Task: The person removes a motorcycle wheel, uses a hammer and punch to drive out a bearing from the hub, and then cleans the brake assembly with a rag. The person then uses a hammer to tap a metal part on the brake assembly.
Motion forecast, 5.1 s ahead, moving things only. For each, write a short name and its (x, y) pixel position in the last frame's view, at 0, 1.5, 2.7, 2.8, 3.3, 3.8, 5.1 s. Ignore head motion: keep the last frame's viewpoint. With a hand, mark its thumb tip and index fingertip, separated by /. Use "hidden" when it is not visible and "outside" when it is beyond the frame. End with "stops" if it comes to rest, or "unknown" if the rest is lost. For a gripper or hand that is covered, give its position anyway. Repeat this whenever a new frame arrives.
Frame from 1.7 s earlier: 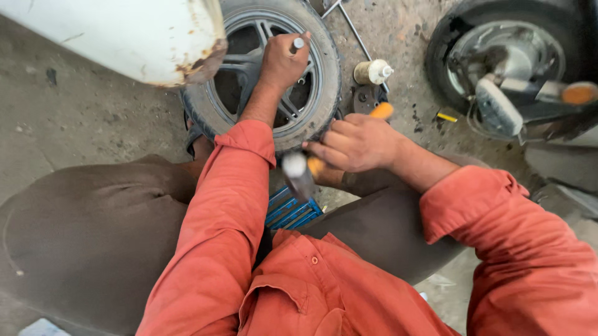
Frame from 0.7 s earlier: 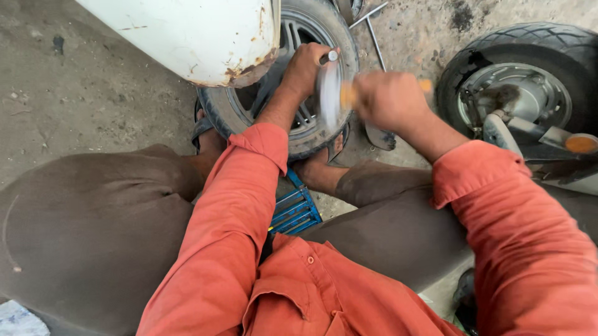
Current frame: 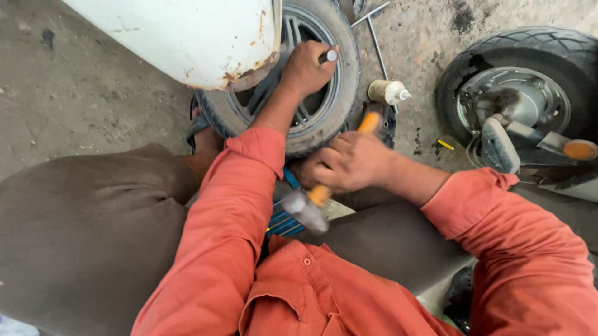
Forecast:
hammer with orange wooden handle: (324, 189) (307, 227) (299, 219) (312, 183) (364, 68) (391, 76) (435, 167)
long steel punch rod: (327, 57) (296, 31) (291, 55) (295, 55) (312, 52) (319, 50) (337, 91)
spoked scooter wheel with tyre: (278, 73) (286, 58) (270, 74) stops
left hand: (339, 51)/(331, 57) (283, 94)/(242, 49) (315, 40)/(296, 61) (318, 39)/(300, 58) (324, 35)/(316, 51) (330, 35)/(322, 49) (356, 100)/(338, 99)
right hand: (327, 167)/(332, 160) (323, 241)/(323, 223) (311, 235)/(304, 210) (314, 203)/(312, 173) (353, 68)/(365, 59) (376, 74)/(383, 72) (413, 170)/(432, 156)

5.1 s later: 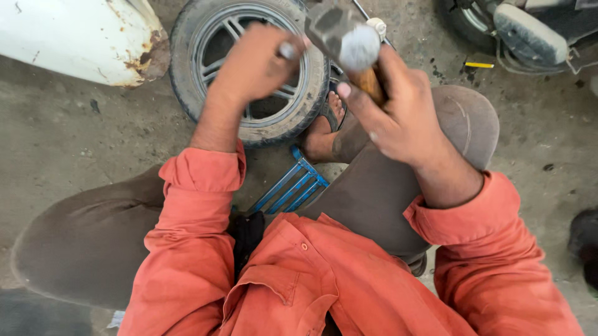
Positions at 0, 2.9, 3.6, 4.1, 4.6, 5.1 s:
hammer with orange wooden handle: (364, 75) (427, 25) (375, 90) (319, 131) (308, 127) (313, 125)
long steel punch rod: (285, 51) (265, 7) (167, 159) (145, 136) (154, 139) (160, 125)
spoked scooter wheel with tyre: (249, 63) (349, 26) (275, 86) (260, 98) (260, 97) (266, 78)
left hand: (300, 50)/(289, 58) outside (241, 136)/(256, 90) (200, 144)/(230, 128) (205, 153)/(227, 131) (211, 137)/(224, 125)
right hand: (340, 87)/(358, 64) (399, 37)/(424, 15) (349, 104)/(373, 78) (316, 156)/(325, 123) (308, 149)/(316, 118) (310, 140)/(323, 120)

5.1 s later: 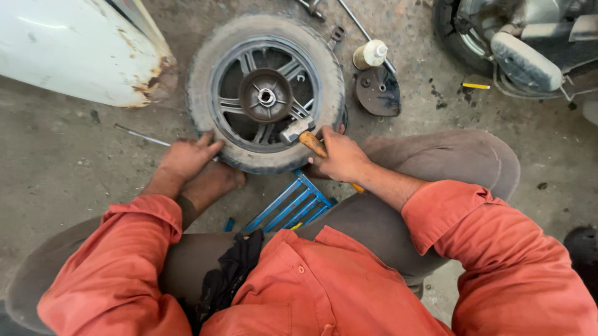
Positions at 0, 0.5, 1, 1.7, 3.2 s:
hammer with orange wooden handle: (313, 144) (350, 110) (341, 124) (316, 132) (305, 81)
long steel punch rod: (157, 141) (236, 96) (228, 80) (289, 111) (266, 83)
left hand: (209, 152)/(222, 140) (255, 79)/(248, 99) (231, 56)/(244, 84) (297, 92)/(287, 107) (277, 72)/(273, 82)
right hand: (310, 159)/(322, 139) (335, 120)/(354, 88) (329, 137)/(347, 109) (317, 148)/(322, 120) (297, 103)/(304, 86)

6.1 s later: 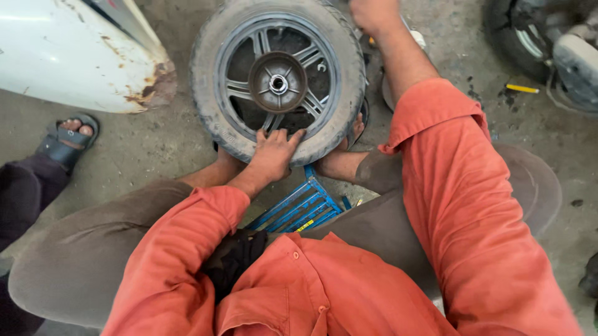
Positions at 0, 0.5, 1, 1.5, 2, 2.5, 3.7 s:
spoked scooter wheel with tyre: (278, 81) (288, 45) outside (322, 26) (294, 53) (317, 124) (249, 84)
left hand: (285, 168)/(302, 129) (316, 61)/(323, 4) unknown

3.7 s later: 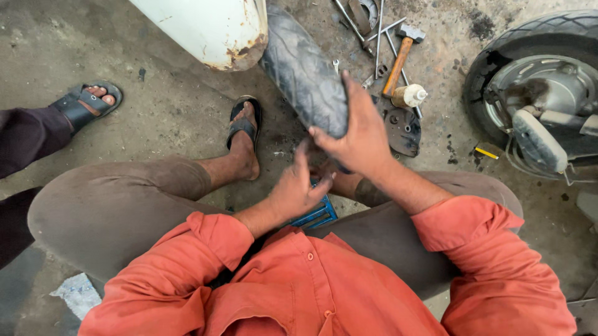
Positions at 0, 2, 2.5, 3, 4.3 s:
spoked scooter wheel with tyre: (304, 79) (262, 85) stops
small round steel bearing: (283, 100) (283, 100) hidden hidden (308, 228)
left hand: (331, 178)/(308, 134) (250, 59)/(250, 50) (208, 111)/(200, 96) (254, 192)/(253, 176) (292, 227)/(293, 226)
right hand: (315, 132)/(352, 72) (319, 97)/(322, 91) (295, 109)/(308, 98) (332, 213)/(325, 195) (298, 235)/(292, 207)

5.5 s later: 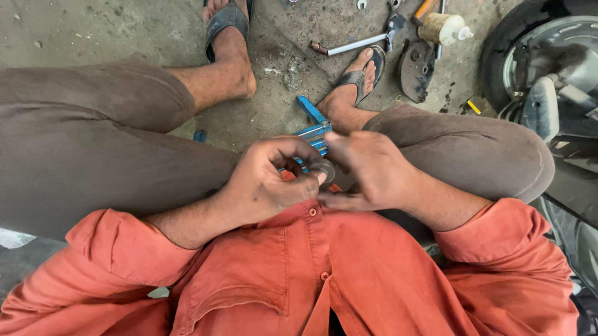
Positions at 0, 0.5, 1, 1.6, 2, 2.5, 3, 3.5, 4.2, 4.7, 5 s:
small round steel bearing: (321, 172) (318, 167) (321, 173) (321, 175) (361, 78) (305, 4) hidden hidden hidden hidden hidden
small round steel bearing: outside outside outside outside outside outside outside (310, 152) (286, 113) (311, 154) (309, 152)
left hand: (315, 175)/(316, 163) (316, 173)/(317, 165) (320, 178)/(317, 167) (318, 181)/(315, 174) (305, 143)/(292, 100) (308, 148)/(309, 129) (289, 105)/(288, 98) (304, 149)/(313, 137) (269, 119)/(271, 111) (302, 157)/(306, 147) (302, 156)/(306, 148)
right hand: (323, 205)/(346, 175) (322, 181)/(333, 145) (319, 176)/(324, 154) (319, 178)/(326, 158) (334, 99)/(352, 87) (290, 16)/(303, 2) (278, 14)/outside (323, 173)/(312, 131) (314, 183)/(335, 162) (314, 171)/(312, 139) (311, 171)/(316, 139)

